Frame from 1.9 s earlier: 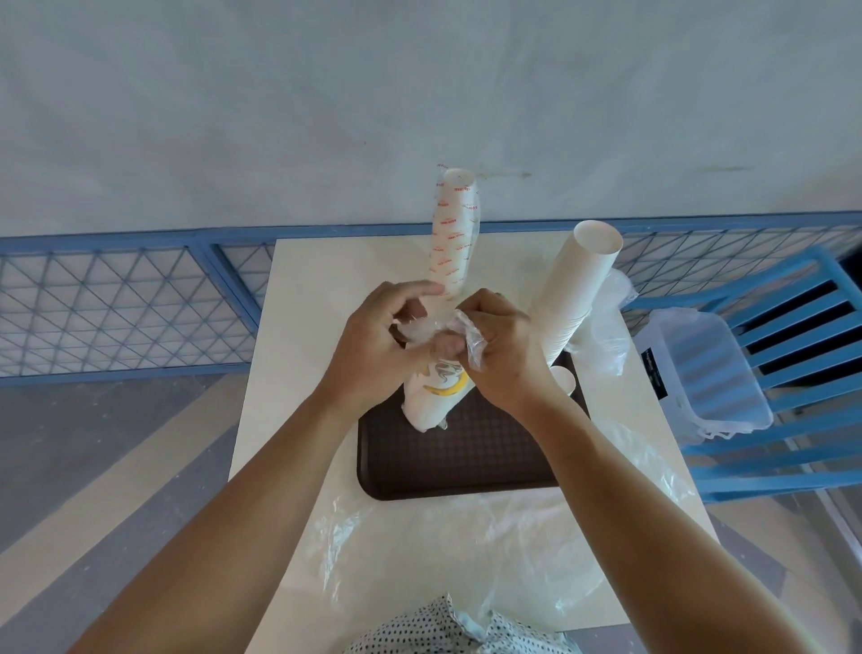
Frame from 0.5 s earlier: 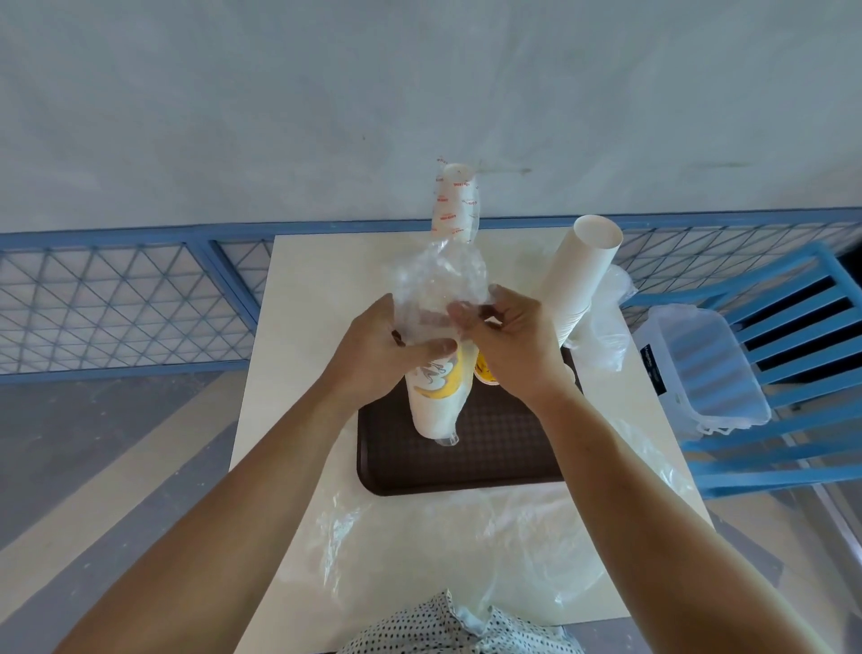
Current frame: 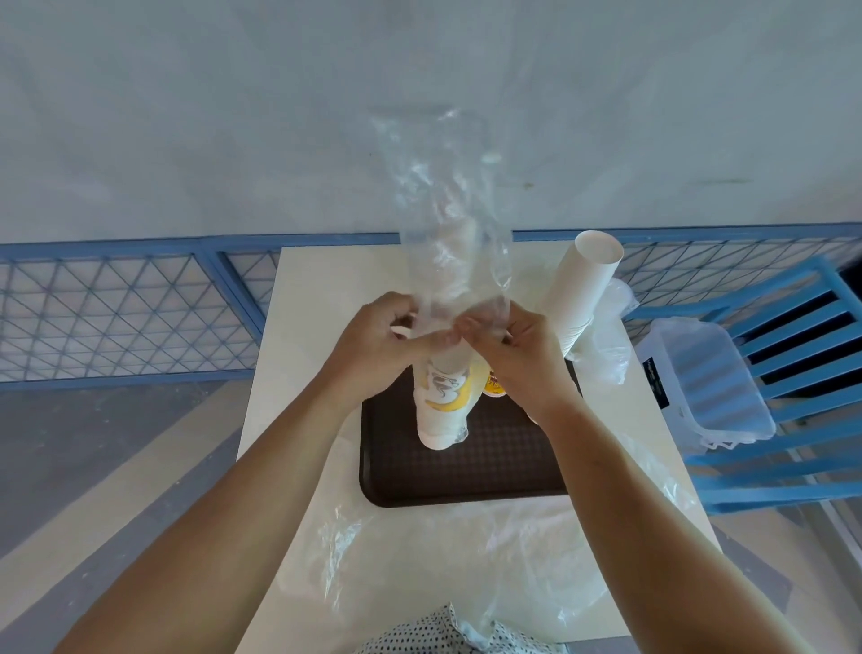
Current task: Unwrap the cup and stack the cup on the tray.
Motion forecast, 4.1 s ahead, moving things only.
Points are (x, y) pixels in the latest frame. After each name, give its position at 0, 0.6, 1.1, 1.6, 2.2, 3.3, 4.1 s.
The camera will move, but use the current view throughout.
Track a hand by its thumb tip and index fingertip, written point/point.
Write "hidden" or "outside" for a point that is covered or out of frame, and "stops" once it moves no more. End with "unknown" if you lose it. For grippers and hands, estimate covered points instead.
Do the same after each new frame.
clear plastic cup sleeve: (448, 263) (484, 188) outside outside outside (586, 566) (513, 561)
tall stack of yellow printed paper cups: (443, 394) (456, 408) stops
left hand: (458, 331)/(446, 312) (454, 296)/(449, 279) (591, 404)/(579, 388) (623, 383)/(601, 364) (682, 531)/(628, 438) (576, 587)/(561, 531) (431, 577)/(407, 535)
right hand: (462, 323)/(459, 320) (473, 304)/(463, 303) (612, 323)/(600, 314) (649, 546)/(633, 547) (691, 448)/(681, 457) (578, 583)/(565, 540) (583, 573)/(563, 532)

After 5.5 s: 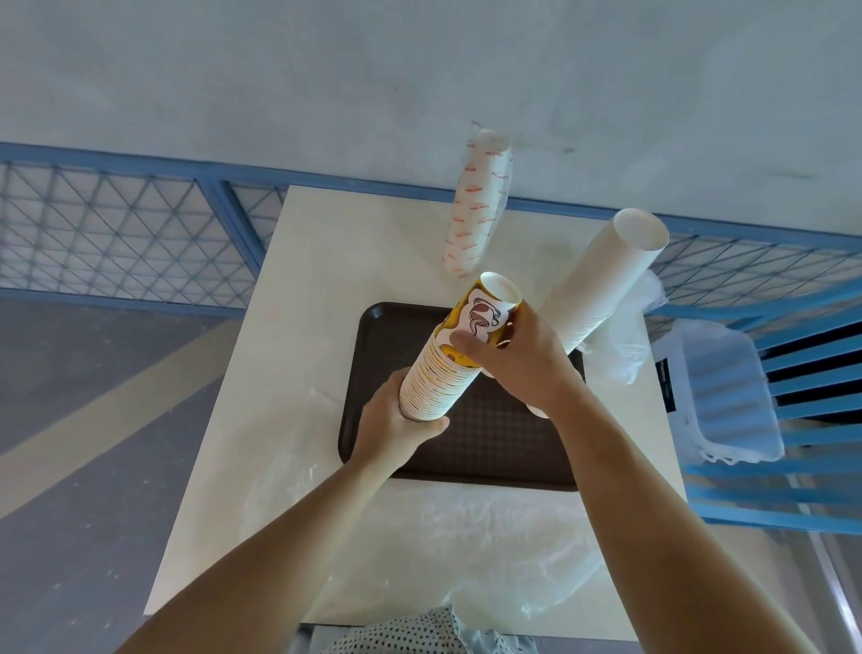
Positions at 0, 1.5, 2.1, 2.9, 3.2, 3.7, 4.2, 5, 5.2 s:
tall stack of yellow printed paper cups: (451, 356) (402, 378) (417, 340) (421, 324) (440, 331) (455, 359) (441, 425) (432, 410) (422, 394)
small bunch of yellow paper cups: hidden (599, 288) (523, 325) (490, 350) (488, 350) hidden hidden (487, 359) (487, 359)
small bunch of yellow paper cups: hidden hidden hidden hidden hidden hidden hidden (551, 274) (573, 277)
left hand: (450, 420)/(421, 372) (425, 420)/(399, 372) (429, 406)/(406, 358) (424, 406)/(400, 357) (428, 407)/(404, 357) (447, 411)/(423, 359) (447, 417)/(424, 366) (442, 419)/(422, 366) (437, 415)/(414, 365)
right hand: (453, 334)/(479, 305) (572, 285)/(593, 283) (499, 327)/(544, 324) (475, 354)/(520, 322) (483, 359)/(500, 338) (453, 325)/(476, 276) (438, 322)/(469, 288) (545, 268)/(540, 281) (557, 274)/(567, 282)

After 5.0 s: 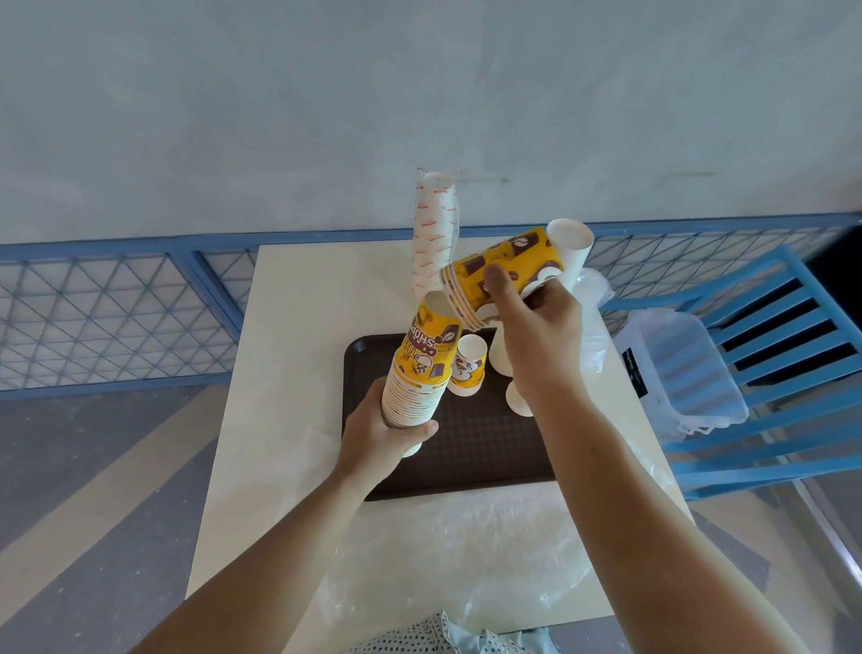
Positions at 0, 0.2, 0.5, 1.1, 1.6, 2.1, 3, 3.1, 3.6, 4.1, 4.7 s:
tall stack of yellow printed paper cups: (420, 367) (411, 365) (401, 363) (398, 368) (414, 367) (421, 370) (417, 393) (418, 388) (413, 383) (404, 381) (407, 377)
small bunch of yellow paper cups: (501, 276) (521, 278) (492, 314) (466, 355) (464, 365) (464, 365) (464, 365) (464, 365) (464, 365) hidden hidden
small bunch of yellow paper cups: hidden hidden hidden hidden hidden hidden (473, 293) (484, 293) (506, 304) (475, 335) (471, 344)
left hand: (435, 426)/(409, 382) (430, 423)/(402, 383) (419, 421)/(390, 380) (416, 421)/(385, 380) (437, 423)/(407, 383) (445, 431)/(412, 389) (440, 436)/(413, 396) (441, 434)/(413, 394) (436, 430)/(407, 391) (425, 426)/(398, 389) (432, 423)/(404, 383)
right hand: (496, 274)/(494, 284) (508, 278)/(518, 284) (471, 320)/(504, 314) (451, 365)/(480, 345) (437, 349)/(443, 321) (405, 353)/(429, 340) (462, 290)/(474, 295) (478, 285)/(481, 295) (491, 300)/(514, 308) (457, 339)/(489, 339) (465, 356)/(506, 318)

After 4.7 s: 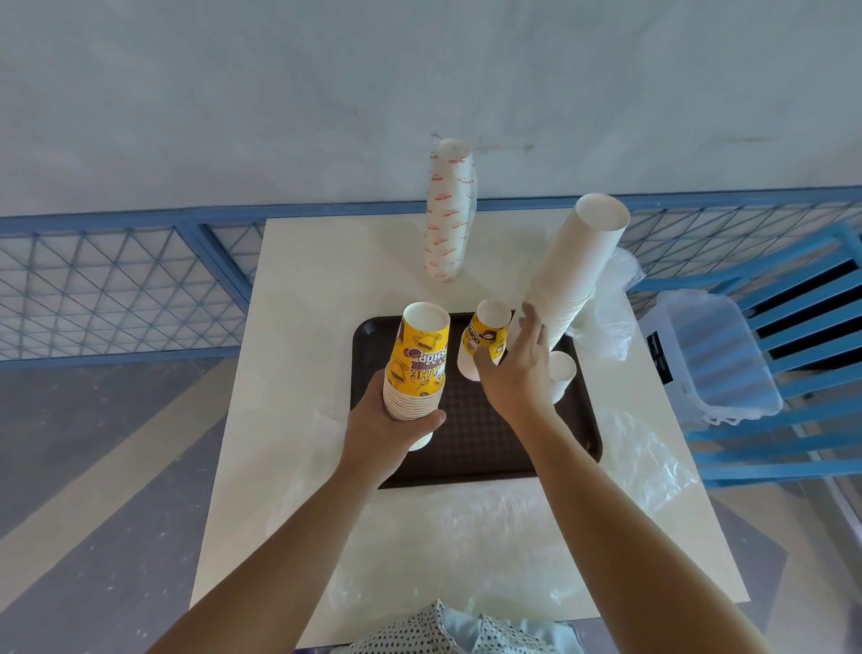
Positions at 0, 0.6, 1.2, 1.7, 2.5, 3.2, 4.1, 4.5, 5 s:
tall stack of yellow printed paper cups: (416, 367) (438, 371) (426, 392) (429, 382) (422, 375) (428, 374) (431, 372) (429, 381) (427, 393)
small bunch of yellow paper cups: hidden hidden (439, 345) (490, 315) (492, 305) (491, 327) stops
small bunch of yellow paper cups: hidden hidden hidden hidden hidden hidden hidden (441, 347) (459, 327)
left hand: (442, 417)/(413, 373) (466, 417)/(435, 372) (457, 418)/(429, 374) (454, 419)/(425, 375) (446, 411)/(418, 370) (451, 412)/(424, 370) (458, 405)/(425, 361) (454, 408)/(427, 369) (455, 416)/(425, 375)
right hand: (479, 345)/(525, 305) (423, 364)/(452, 332) (420, 345)/(455, 305) (486, 295)/(497, 294) (471, 314)/(511, 298) (500, 333)/(507, 320) (413, 364)/(445, 337) (421, 358)/(452, 337) (443, 329)/(473, 309)

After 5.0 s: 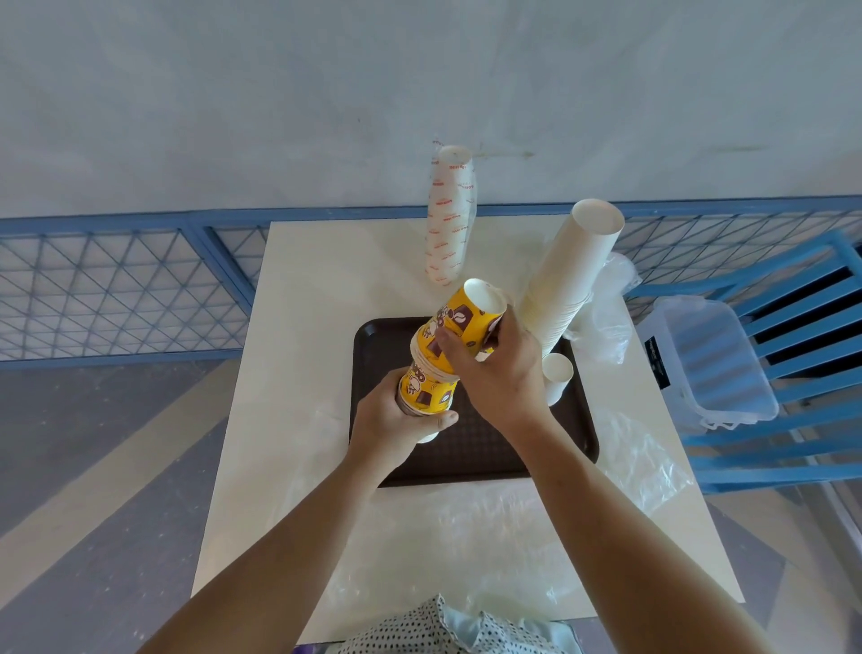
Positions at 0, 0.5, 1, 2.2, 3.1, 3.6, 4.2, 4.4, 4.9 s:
tall stack of yellow printed paper cups: (427, 391) (416, 364) (423, 359) (426, 371) (430, 360) (438, 362) (425, 379) (420, 370) (444, 288)
small bunch of yellow paper cups: (458, 325) (510, 285) (494, 320) (494, 320) hidden hidden hidden hidden hidden
small bunch of yellow paper cups: hidden hidden hidden (543, 259) (503, 314) (503, 314) (503, 314) (503, 314) hidden
small bunch of yellow paper cups: hidden hidden hidden hidden hidden hidden (504, 278) (525, 253) (501, 299)
left hand: (454, 414)/(425, 374) (443, 396)/(415, 367) (449, 393)/(422, 361) (455, 409)/(423, 367) (462, 398)/(425, 354) (466, 413)/(423, 342) (451, 413)/(422, 369) (449, 404)/(417, 361) (487, 321)/(439, 273)
right hand: (443, 327)/(472, 309) (485, 290)/(522, 275) (490, 330)/(516, 301) (514, 264)/(543, 264) (468, 345)/(486, 321) (426, 354)/(453, 328) (490, 281)/(519, 271) (504, 262)/(538, 250) (489, 319)/(533, 284)

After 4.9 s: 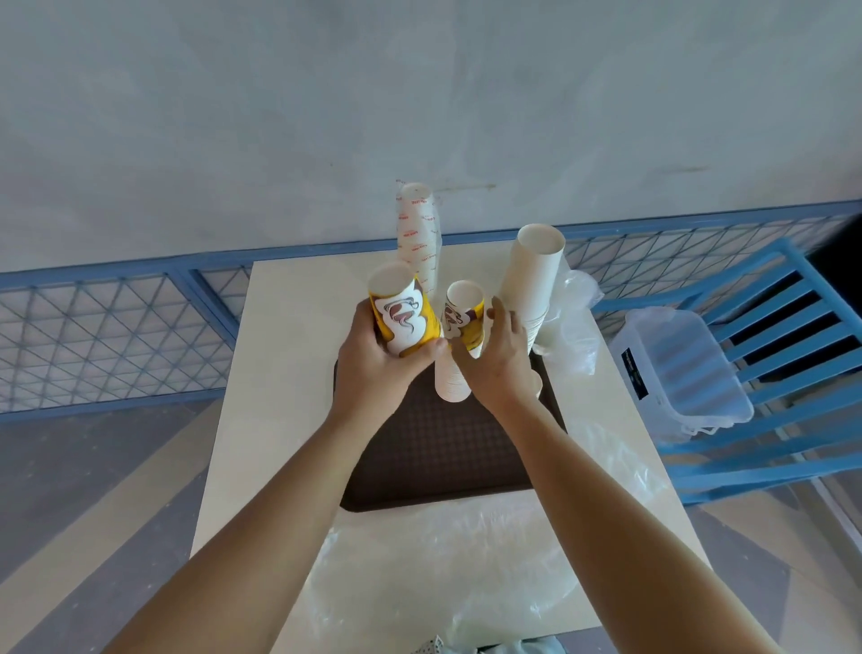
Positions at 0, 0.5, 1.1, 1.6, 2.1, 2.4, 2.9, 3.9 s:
tall stack of yellow printed paper cups: (403, 310) (472, 288) (473, 306) stops
cup stack in red-printed wrapper: (419, 236) (419, 236) (419, 236) (419, 236) (419, 236) (419, 236) (403, 251) (343, 290)
small bunch of yellow paper cups: (463, 318) (479, 332) hidden hidden hidden hidden hidden hidden
left hand: (443, 338)/(399, 297) (505, 318)/(466, 277) (506, 337)/(461, 290) (399, 343)/(389, 316) (347, 308)/(336, 292) (347, 295)/(338, 278) (338, 328)/(322, 308) (302, 325)/(304, 334)
right hand: (453, 337)/(492, 302) (533, 368)/(531, 367) (540, 353)/(539, 354) (407, 323)/(397, 296) (367, 219)/(394, 179) (398, 187)/(426, 154) (388, 206)/(400, 188) (332, 242)/(354, 223)

